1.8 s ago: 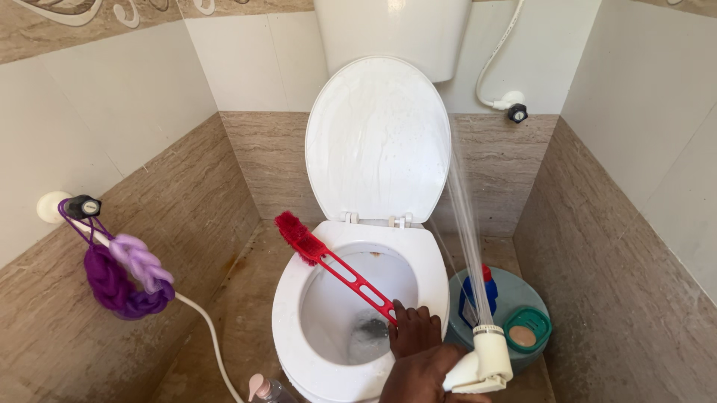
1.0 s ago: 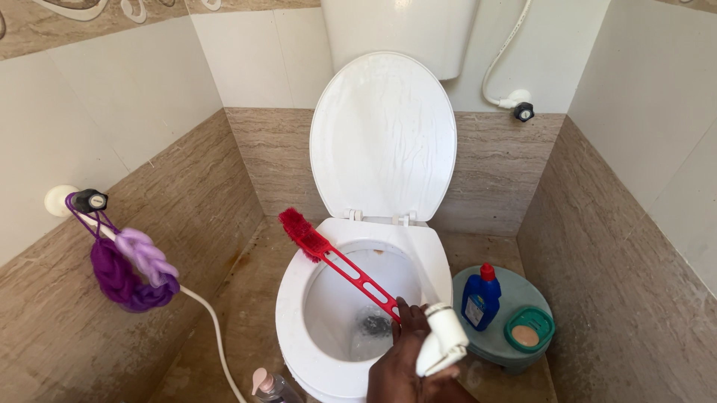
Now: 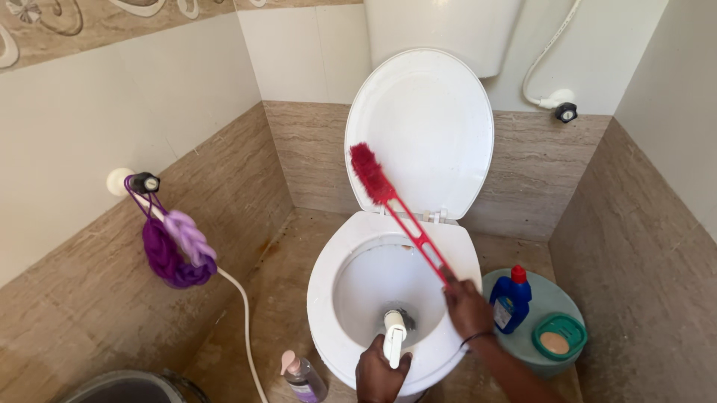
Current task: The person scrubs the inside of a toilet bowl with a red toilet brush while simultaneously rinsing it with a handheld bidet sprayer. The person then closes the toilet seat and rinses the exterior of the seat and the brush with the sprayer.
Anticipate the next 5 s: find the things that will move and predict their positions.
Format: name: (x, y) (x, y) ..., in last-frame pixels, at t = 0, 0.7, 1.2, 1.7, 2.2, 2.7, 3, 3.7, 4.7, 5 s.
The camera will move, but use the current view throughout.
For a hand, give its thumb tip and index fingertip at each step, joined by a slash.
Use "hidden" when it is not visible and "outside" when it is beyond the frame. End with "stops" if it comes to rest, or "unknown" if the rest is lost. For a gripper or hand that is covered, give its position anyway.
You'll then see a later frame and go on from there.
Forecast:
red toilet brush: (411, 227) (444, 124) (497, 201) (530, 147) (571, 172) (610, 190) (487, 243) (427, 308) (424, 305) (412, 278)
white handheld bidet sprayer: (393, 338) (389, 339) (390, 339) (391, 340) (387, 336) (368, 258) (346, 341) (376, 390) (418, 362) (371, 301)
white toilet lid: (419, 133) (419, 133) (419, 133) (419, 133) (425, 132) (414, 199) (403, 299) stops
left hand: (409, 357)/(394, 346) (401, 357)/(390, 342) (404, 356)/(390, 339) (403, 358)/(393, 345) (402, 353)/(390, 345) (397, 267)/(345, 241) (374, 340)/(357, 336) (399, 398)/(373, 386) (427, 374)/(414, 360) (379, 287)/(367, 297)
right hand: (445, 291)/(444, 268) (462, 171)/(471, 164) (547, 265)/(542, 240) (542, 173)/(534, 172) (607, 214)/(584, 213) (660, 243)/(623, 231) (510, 291)/(502, 280) (454, 358)/(455, 320) (441, 351)/(438, 328) (420, 302)/(420, 286)

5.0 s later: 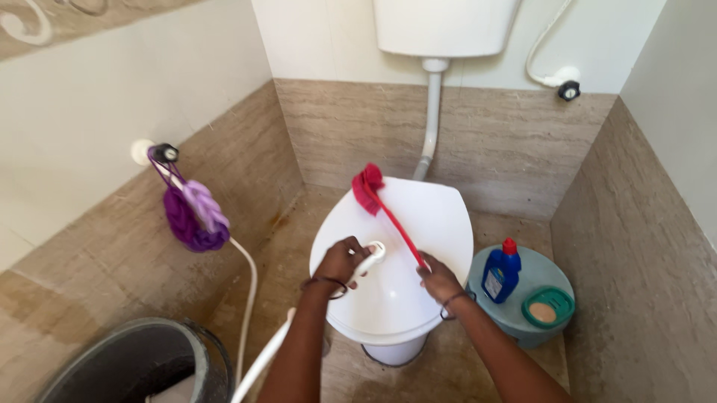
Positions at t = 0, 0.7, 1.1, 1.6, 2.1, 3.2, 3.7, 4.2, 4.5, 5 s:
red toilet brush: (404, 237) (398, 239) (430, 249) (396, 247) (396, 247) (418, 239) (389, 279) (411, 277) (482, 280) (461, 253)
white handheld bidet sprayer: (367, 260) (320, 243) (343, 243) (376, 252) (379, 254) (328, 235) (319, 251) (329, 281) (353, 271) (395, 238)
left hand: (375, 247)/(364, 257) (319, 222)/(318, 240) (341, 226)/(339, 241) (373, 238)/(363, 253) (376, 245)/(364, 258) (320, 227)/(318, 242) (316, 235)/(313, 252) (328, 259)/(335, 270) (352, 250)/(350, 266) (386, 223)/(386, 241)
right hand: (417, 265)/(417, 251) (445, 286)/(444, 270) (451, 296)/(453, 277) (413, 236)/(405, 239) (404, 258)/(396, 261) (471, 276)/(469, 253) (452, 305)/(445, 279) (505, 299)/(493, 271) (575, 313)/(578, 295) (528, 305)/(534, 286)

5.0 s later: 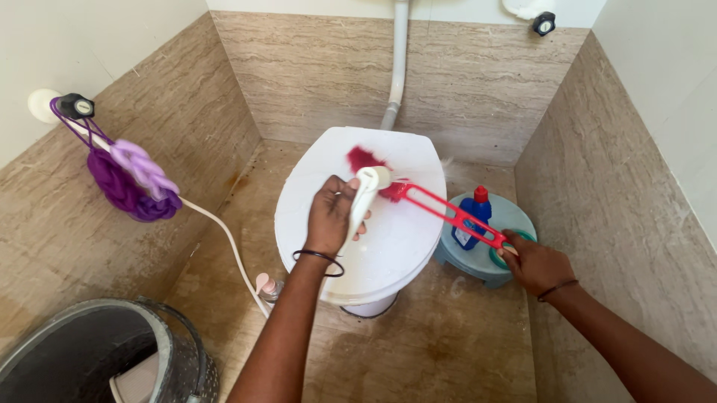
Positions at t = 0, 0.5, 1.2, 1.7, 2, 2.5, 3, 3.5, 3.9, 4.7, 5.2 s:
red toilet brush: (437, 205) (394, 240) (339, 247) (365, 233) (384, 212) (387, 198) (399, 208) (365, 191) (371, 191) (382, 190) (381, 188)
white handheld bidet sprayer: (365, 195) (347, 212) (326, 217) (332, 212) (328, 203) (356, 232) (373, 247) (372, 248) (374, 243) (419, 160) (425, 213)
left hand: (354, 179)/(355, 198) (344, 188)/(343, 209) (324, 193)/(319, 216) (328, 191)/(321, 214) (326, 183)/(318, 205) (377, 248)/(346, 231) (386, 254)/(374, 255) (384, 251)/(375, 257) (387, 246)/(379, 254) (424, 185)/(411, 160) (413, 233)/(423, 215)
right hand: (502, 252)/(508, 233) (379, 284)/(377, 279) (334, 236)/(330, 240) (368, 223)/(362, 231) (384, 204)/(384, 209) (395, 232)/(409, 194) (420, 252)/(422, 235) (397, 232)/(398, 209) (395, 228)/(402, 209) (395, 227)/(402, 214) (396, 239)/(408, 234)

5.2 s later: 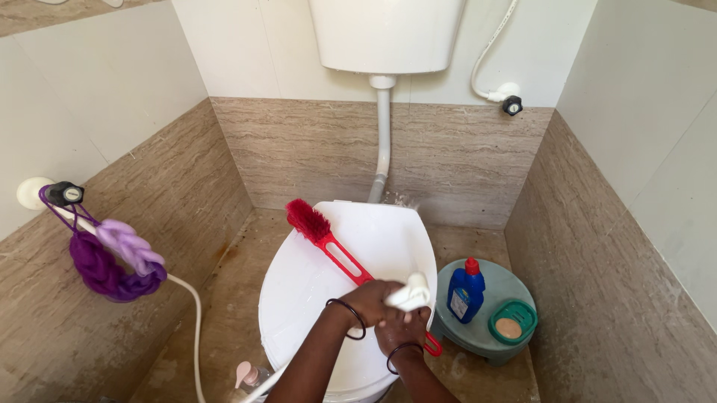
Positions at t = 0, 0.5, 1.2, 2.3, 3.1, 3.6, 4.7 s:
white handheld bidet sprayer: (409, 294) (361, 219) (355, 204) (377, 195) (378, 208) (380, 205) (442, 267)
left hand: (397, 318)/(407, 296) (365, 218)/(368, 228) (359, 209)/(363, 209) (379, 214)/(378, 199) (383, 224)/(383, 205) (386, 224)/(383, 197) (444, 302)/(429, 255)
right hand: (382, 319)/(394, 313) (377, 311)/(385, 293) (378, 311)/(386, 293) (378, 311)/(385, 293) (377, 311)/(385, 292) (378, 309)/(384, 291) (376, 313)/(389, 304)

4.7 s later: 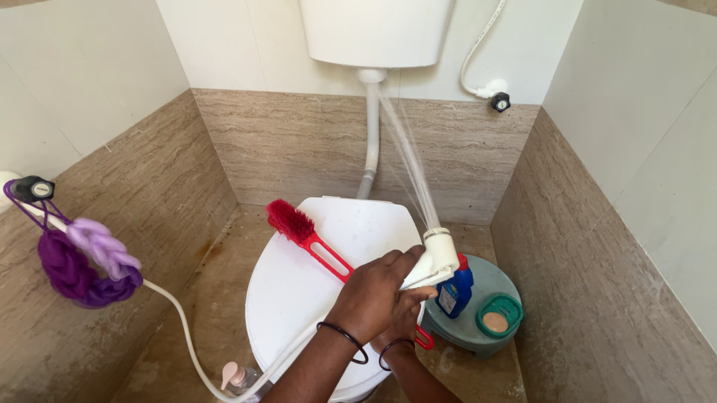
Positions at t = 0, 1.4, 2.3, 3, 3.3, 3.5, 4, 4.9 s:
red toilet brush: (345, 273) (347, 277) (345, 272) (344, 273) (336, 263) (329, 254) (324, 255) (338, 265)
white handheld bidet sprayer: (432, 261) (433, 287) (399, 276) (406, 280) (404, 252) (401, 233) (410, 241) (439, 258)
left hand: (434, 295)/(419, 248) (422, 316)/(418, 279) (387, 303)/(386, 268) (391, 308)/(390, 271) (400, 283)/(391, 241) (404, 267)/(386, 222) (411, 278)/(396, 225) (446, 297)/(427, 240)
right hand: (366, 307)/(378, 298) (363, 316)/(377, 307) (370, 313)/(378, 315) (372, 316)/(379, 319) (368, 308)/(380, 298) (371, 306)/(380, 291) (366, 303)/(379, 277) (367, 308)/(378, 292)

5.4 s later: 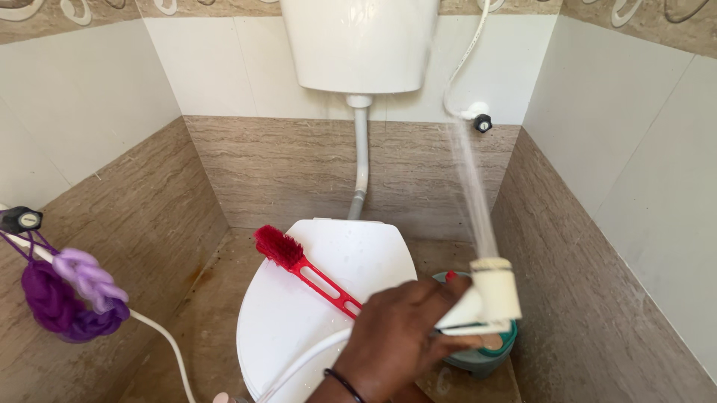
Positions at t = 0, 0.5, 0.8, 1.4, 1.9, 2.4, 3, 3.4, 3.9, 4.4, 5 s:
red toilet brush: (339, 298) (305, 283) (338, 300) (356, 313) (325, 286) (325, 286) (356, 313) (346, 303) (358, 315) (321, 282) (314, 277)
white handheld bidet sprayer: (484, 300) (397, 254) (457, 287) (431, 201) (453, 203) (455, 220) (447, 221) (439, 161) (458, 202) (460, 221) (470, 208)
left hand: (475, 345)/(465, 280) (406, 298)/(386, 243) (456, 331)/(438, 266) (423, 232)/(424, 193) (442, 229)/(446, 199) (437, 246)/(446, 210) (429, 244)/(439, 207) (430, 192)/(434, 151) (434, 231)/(440, 198) (436, 248)/(447, 209) (444, 242)/(455, 195)
right hand: (353, 334)/(364, 315) (358, 332)/(369, 313) (378, 324)/(369, 310) (362, 329)/(369, 309) stops

